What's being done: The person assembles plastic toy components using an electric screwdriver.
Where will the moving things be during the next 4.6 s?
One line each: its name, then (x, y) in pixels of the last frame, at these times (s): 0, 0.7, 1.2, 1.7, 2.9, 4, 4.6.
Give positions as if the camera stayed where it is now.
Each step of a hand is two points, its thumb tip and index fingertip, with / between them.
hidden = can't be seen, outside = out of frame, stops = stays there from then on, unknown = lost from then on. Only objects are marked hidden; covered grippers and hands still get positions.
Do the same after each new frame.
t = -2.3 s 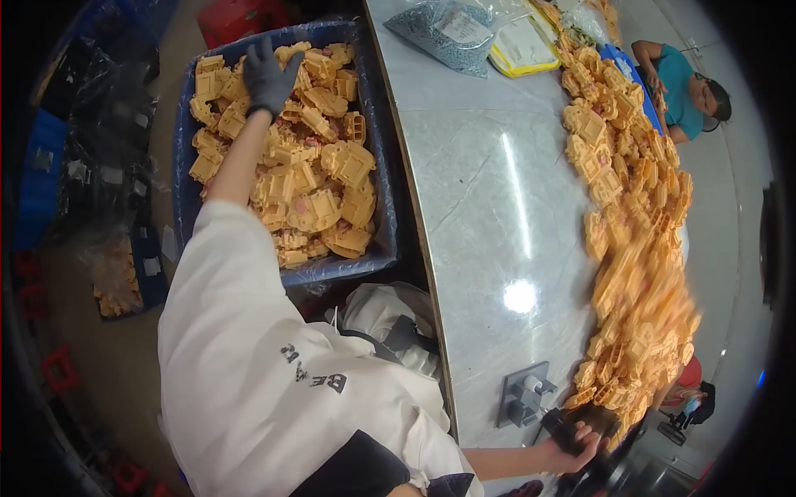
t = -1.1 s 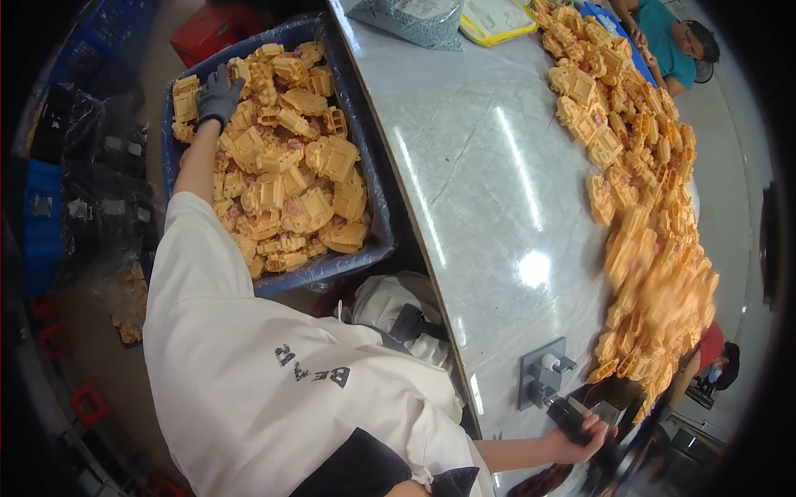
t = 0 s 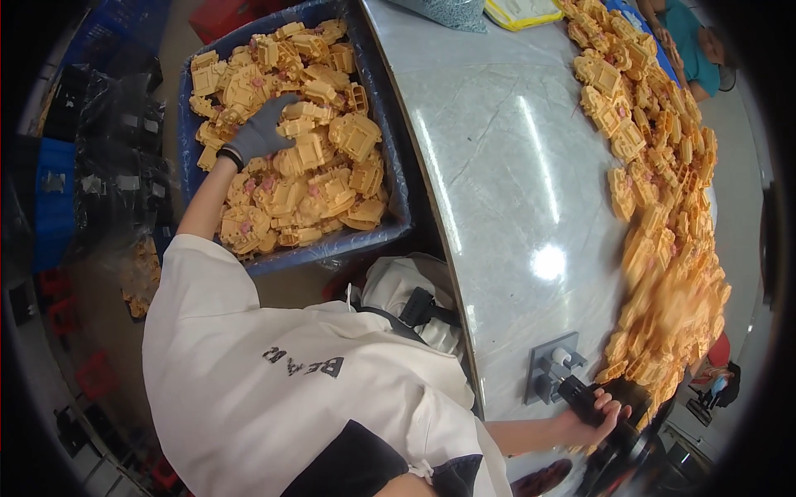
black electric screwdriver: (595, 411) (582, 424) (582, 429) (585, 422) (582, 417) (580, 412) (578, 419)
left hand: (292, 138)/(296, 92) (304, 35)/(303, 5) (307, 41)/(317, 15) (320, 50)/(336, 27) (361, 105)/(337, 78) (243, 74)/(234, 58) (202, 91)/(191, 84)
right hand: (616, 412)/(628, 406) (605, 429)/(621, 421) (602, 430)/(614, 424) (608, 425)/(618, 418) (604, 418)/(615, 412) (604, 411)/(613, 407) (603, 425)/(613, 415)

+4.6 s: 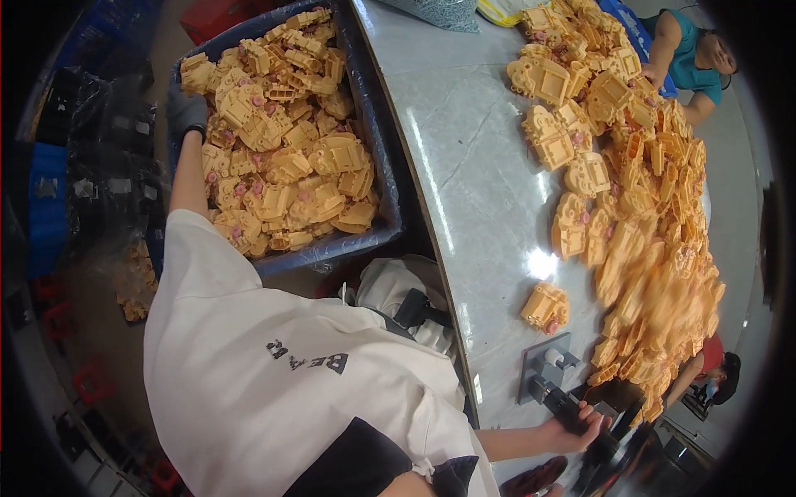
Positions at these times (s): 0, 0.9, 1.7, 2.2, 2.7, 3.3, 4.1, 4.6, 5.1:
left hand: (194, 93)/(184, 86) (326, 152)/(313, 106) (285, 80)/(276, 53) (329, 117)/(308, 76) (281, 161)/(274, 132) (241, 84)/(215, 69) (298, 198)/(310, 172) (187, 120)/(176, 114) (202, 111)/(191, 92)
right hand: (600, 422)/(609, 413) (603, 414)/(614, 405) (602, 416)/(614, 407) (599, 422)/(609, 414) (597, 419)/(608, 409) (599, 420)/(608, 412) (607, 409)/(617, 402) stops

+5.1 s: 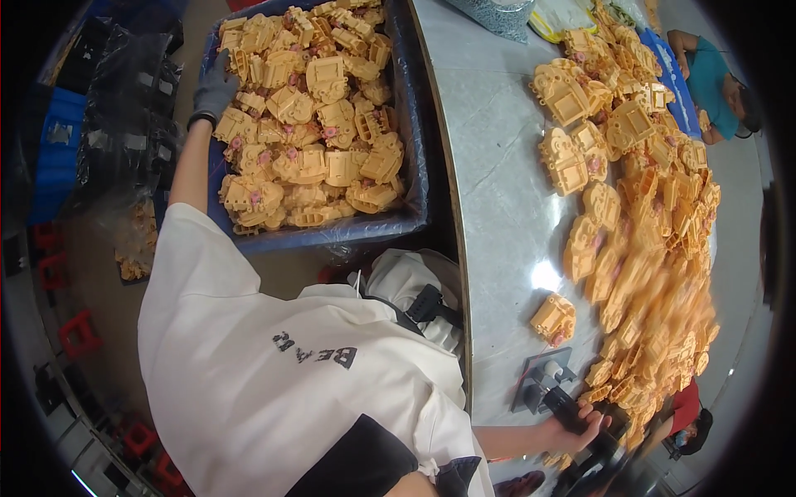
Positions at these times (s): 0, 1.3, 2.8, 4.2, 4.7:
black electric screwdriver: (576, 422) (572, 423) (569, 429) (566, 433) (565, 436)
left hand: (236, 78)/(227, 57) (312, 206)/(307, 155) (314, 195)/(307, 152) (362, 62)/(365, 24) (365, 74)/(378, 39)
right hand: (599, 421)/(608, 416) (595, 422)/(603, 417) (591, 429)/(599, 421) (587, 439)/(597, 432) (585, 441)/(594, 437)

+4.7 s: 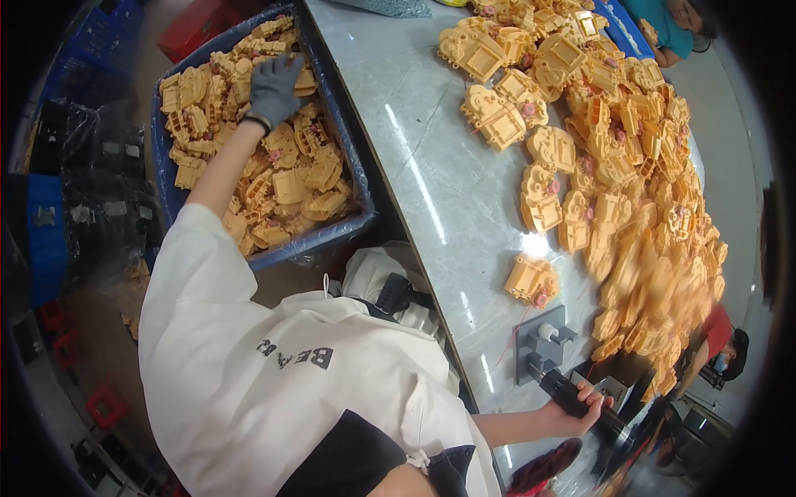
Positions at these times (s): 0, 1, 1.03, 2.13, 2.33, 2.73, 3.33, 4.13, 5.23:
tan plastic toy housing: hidden hidden hidden (326, 160) (309, 143) hidden hidden hidden hidden
left hand: (295, 92)/(298, 55) (312, 111)/(315, 91) (314, 110)/(317, 92) (329, 190)/(322, 151) (310, 160)/(290, 130) (308, 36)/(291, 15) (298, 57)/(297, 29) (308, 102)/(288, 71) (233, 244)/(219, 205)
right hand: (600, 403)/(610, 397) (597, 401)/(606, 395) (598, 399)/(607, 392) (600, 393)/(610, 387) (599, 394)/(608, 388) (596, 400)/(608, 392) (595, 397)/(608, 391) (602, 388)/(612, 380) (604, 383)/(612, 376)

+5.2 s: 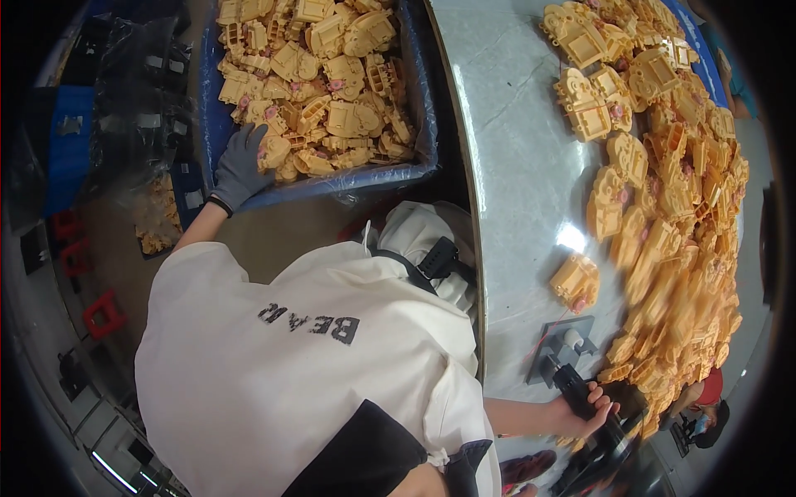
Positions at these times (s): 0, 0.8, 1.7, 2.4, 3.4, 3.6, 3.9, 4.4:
black electric screwdriver: (585, 403) (576, 408) outside outside outside outside (553, 490) (593, 474)
tan plastic toy housing: (575, 282) (575, 282) (575, 282) (584, 295) (578, 373) (579, 372) (575, 369) (568, 361)
left hand: (270, 168)/(264, 125) (288, 59)/(261, 24) (413, 78)/(399, 43) (552, 274)/(604, 254) (555, 365)/(587, 387) (548, 360)/(588, 379) (540, 363)/(585, 364) (539, 351)/(583, 341)
right hand: (609, 406)/(617, 402) (596, 416)/(606, 410) outside outside outside outside (559, 482)/(572, 488) (605, 454)/(606, 463)

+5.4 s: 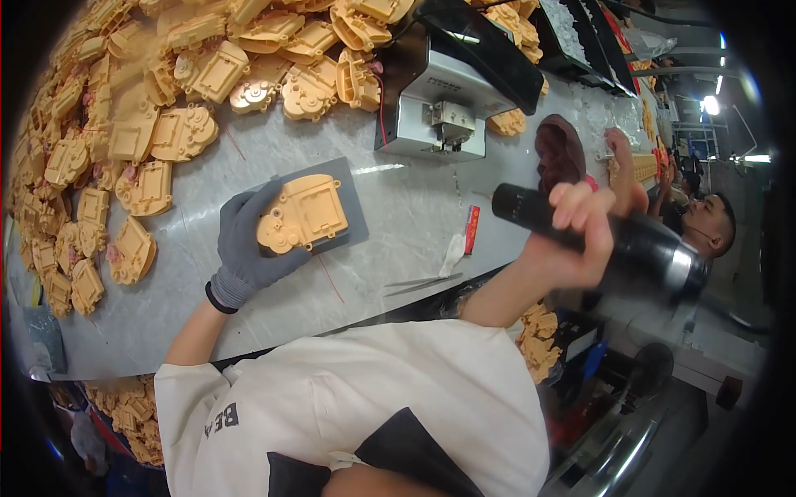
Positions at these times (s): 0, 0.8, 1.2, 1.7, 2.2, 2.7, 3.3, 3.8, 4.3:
black electric screwdriver: (597, 236) (546, 306) (606, 173) (559, 107) (544, 102) (579, 193) (554, 107) (550, 107) (551, 97)
tan plastic toy housing: (302, 214) (266, 224) (271, 244) (308, 265) (302, 257) (262, 250) (270, 230) (265, 253) (270, 238)
left hand: (303, 248)/(277, 184) (318, 247)/(298, 183) (313, 262)/(296, 196) (309, 260)/(293, 193) (312, 254)/(293, 185) (304, 245)/(280, 182) (301, 247)/(280, 183) (300, 252)/(281, 185) (305, 253)/(284, 184)
right hand: (601, 225)/(637, 180) (561, 286)/(620, 238) (577, 122)/(622, 115) (520, 79)/(544, 72) (512, 73)/(533, 66) (533, 130)/(583, 112) (516, 82)/(539, 70) (507, 83)/(531, 73) (521, 73)/(550, 63)

